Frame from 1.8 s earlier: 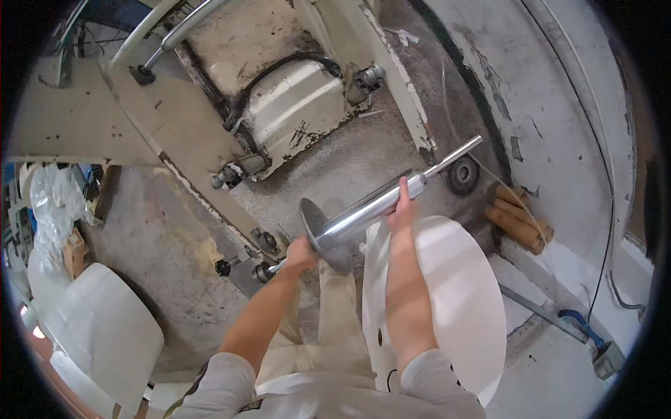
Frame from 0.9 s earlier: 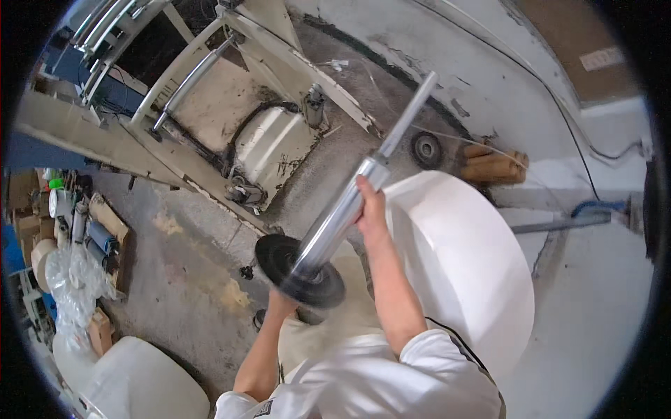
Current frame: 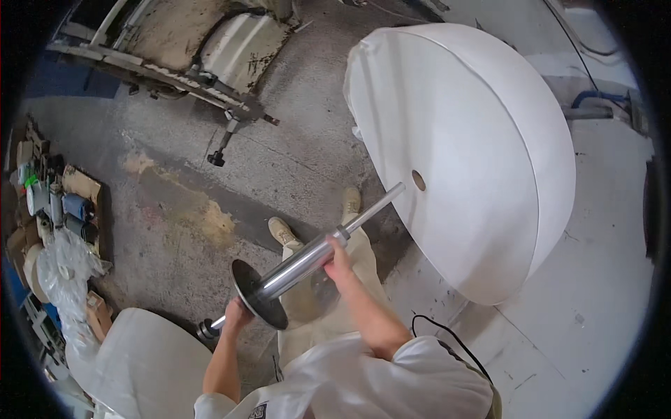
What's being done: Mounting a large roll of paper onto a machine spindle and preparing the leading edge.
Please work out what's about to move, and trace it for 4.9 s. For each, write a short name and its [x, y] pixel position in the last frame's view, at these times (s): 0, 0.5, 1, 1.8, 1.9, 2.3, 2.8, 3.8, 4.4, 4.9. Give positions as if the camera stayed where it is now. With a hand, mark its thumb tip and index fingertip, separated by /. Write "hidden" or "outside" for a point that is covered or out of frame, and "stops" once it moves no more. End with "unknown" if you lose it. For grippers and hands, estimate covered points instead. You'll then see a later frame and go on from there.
metal spindle shaft with fixed flange: [301, 262] [321, 234] [348, 209] [355, 207] [372, 210] [394, 197] [360, 207] [430, 206] [442, 223] [433, 231]
large white paper roll: [463, 162] [463, 162] [463, 162] [463, 162] [463, 162] [463, 162] [463, 162] [440, 147] [453, 160] [438, 162]
left hand: [253, 304]/[250, 299] [275, 262]/[270, 256] [312, 244]/[307, 234] [315, 227]/[312, 221] [344, 234]/[339, 229] [373, 218]/[362, 209] [402, 197]/[387, 185] [551, 145]/[539, 119] [561, 150]/[544, 126] [553, 152]/[536, 128]
right hand: [329, 236]/[325, 238] [363, 205]/[358, 207] [384, 207]/[382, 203] [404, 271]/[401, 271] [415, 280]/[412, 279] [408, 286]/[407, 282] [426, 276]/[424, 274] [446, 274]/[434, 264] [479, 294]/[471, 275] [502, 286]/[502, 270]

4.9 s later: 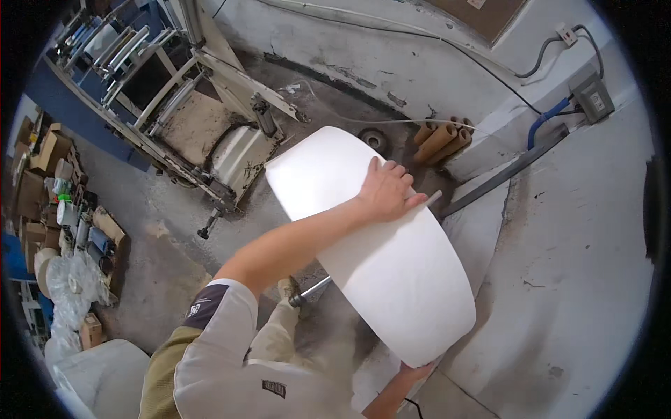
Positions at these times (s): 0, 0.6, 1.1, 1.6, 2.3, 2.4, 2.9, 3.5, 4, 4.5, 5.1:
metal spindle shaft with fixed flange: [317, 287] [332, 284] [333, 273] [316, 264] [279, 258] [280, 258] [285, 258] [338, 140] [314, 140] [313, 137] [323, 141]
large white paper roll: [375, 246] [370, 220] [367, 204] [357, 193] [338, 195] [337, 194] [335, 192] [303, 196] [277, 193] [275, 190] [277, 201]
left hand: [422, 200]/[404, 186] [333, 180]/[315, 158] [366, 208]/[325, 210] [292, 158]/[259, 160] [344, 208]/[289, 199] [351, 202]/[297, 191] [370, 214]/[322, 201] [251, 160]/[215, 170] [245, 172]/[221, 202] [235, 165]/[214, 193] [262, 123]/[229, 136]
right hand: [430, 351]/[436, 337] [469, 305]/[479, 302] [471, 267]/[477, 261] [427, 235]/[440, 223] [554, 236]/[549, 225] [526, 221]/[522, 209] [444, 230]/[441, 224] [394, 191]/[397, 185] [436, 203]/[431, 203] [445, 181]/[446, 183] [405, 150]/[406, 154]

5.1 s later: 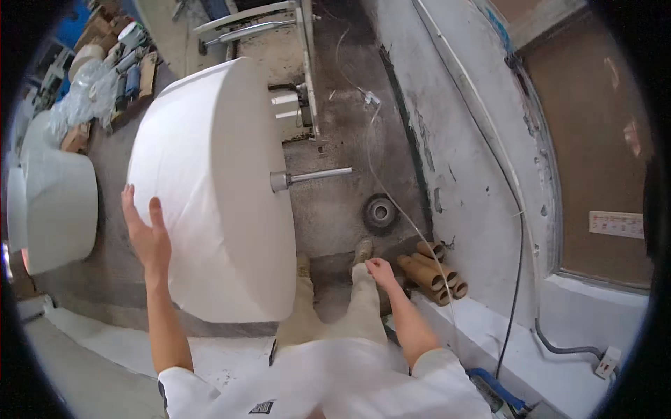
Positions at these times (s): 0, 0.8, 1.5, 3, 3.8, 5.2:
metal spindle shaft with fixed flange: [304, 177] [304, 177] [304, 177] [304, 177] [304, 177] [300, 190]
black flange disc with hub: [380, 213] [380, 213] [365, 229] [325, 201] hidden [269, 188]
left hand: [152, 198]/[131, 186] [175, 156]/[157, 153] [140, 248]/[127, 237] [220, 274]/[171, 263] [211, 234]/[162, 222] [281, 197]/[281, 198]
right hand: [367, 261]/[368, 263] [381, 227]/[380, 231] [368, 232]/[371, 239] [331, 205]/[343, 203] [300, 213]/[298, 202] [319, 196]/[318, 188]

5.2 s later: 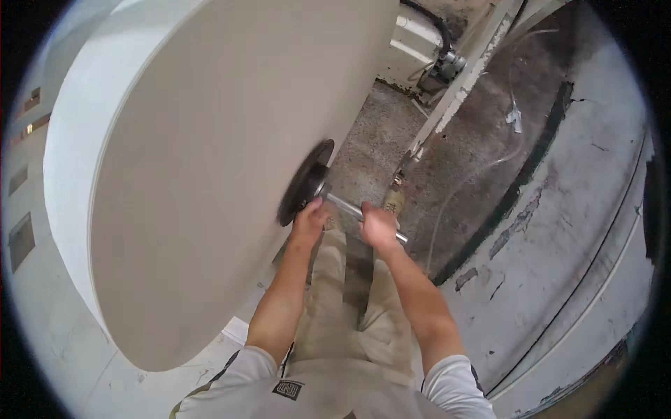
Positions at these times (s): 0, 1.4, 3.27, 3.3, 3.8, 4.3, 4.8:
metal spindle shaft with fixed flange: [345, 205] [345, 210] [362, 220] stops
black flange disc with hub: [307, 182] [303, 181] [290, 173] [295, 176] [313, 192] [323, 193] hidden
small metal hex key: hidden hidden [530, 404] [536, 402] [404, 257] [314, 191] hidden
left hand: [316, 201]/[317, 197] [305, 177]/[308, 185] [306, 173]/[313, 179] [311, 174]/[318, 179] [310, 209]/[321, 208] [314, 207]/[324, 205] [315, 204]/[317, 202]
right hand: [363, 223]/[369, 213] [362, 226]/[368, 216] [524, 410]/[530, 408] [525, 413]/[532, 411] [407, 264]/[408, 256] [329, 197]/[321, 189] [332, 193]/[325, 187]

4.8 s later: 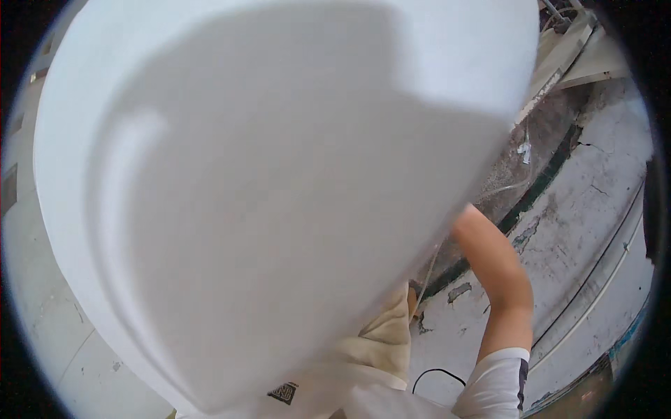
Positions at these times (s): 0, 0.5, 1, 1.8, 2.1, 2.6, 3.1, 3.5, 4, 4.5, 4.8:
small metal hex key: hidden hidden hidden hidden hidden [364, 175] [437, 282] [476, 351] [500, 403] [507, 411] hidden
right hand: [389, 172]/[381, 164] [367, 201]/[370, 186] [394, 172]/[384, 160] [376, 170]/[384, 174] [372, 172]/[371, 185] [368, 177]/[368, 188] [358, 166]/[355, 181] [410, 190]/[408, 191] [495, 409]/[498, 406] [499, 417]/[503, 416] outside

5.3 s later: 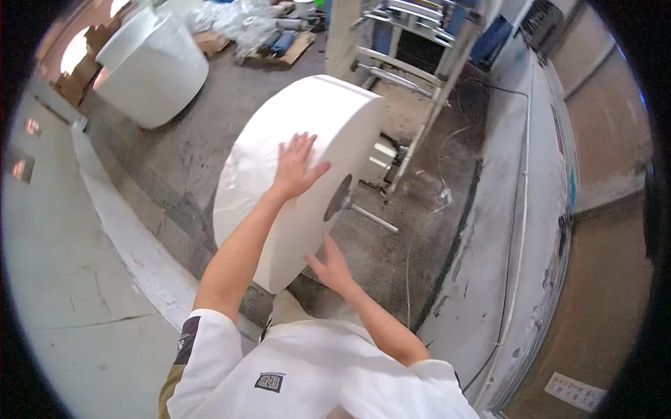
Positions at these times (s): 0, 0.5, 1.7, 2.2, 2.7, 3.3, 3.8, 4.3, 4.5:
metal spindle shaft with fixed flange: [369, 216] [270, 163] [272, 155] [283, 154] [282, 149] [360, 240] [371, 218] [380, 216] [381, 212]
large white paper roll: [297, 178] [302, 192] [287, 188] [305, 190] [316, 177] [296, 171] [302, 164] [306, 163] [312, 164]
black flange disc with hub: [339, 197] hidden hidden hidden hidden [331, 234] [339, 209] [351, 206] [355, 207]
left hand: [324, 166]/[310, 136] [244, 203]/[245, 191] [247, 185]/[256, 171] [247, 194]/[263, 202] [240, 197]/[240, 199] [176, 238]/[170, 235] [207, 189]/[196, 192] [217, 200]/[210, 203] [219, 204]/[213, 208]
right hand: [315, 252]/[326, 235] [326, 228]/[330, 221] [303, 241]/[313, 240] [323, 216]/[329, 224] [341, 228]/[341, 230] [378, 257]/[382, 258] [392, 241]/[396, 239] [398, 233]/[402, 231] [402, 221]/[407, 218]

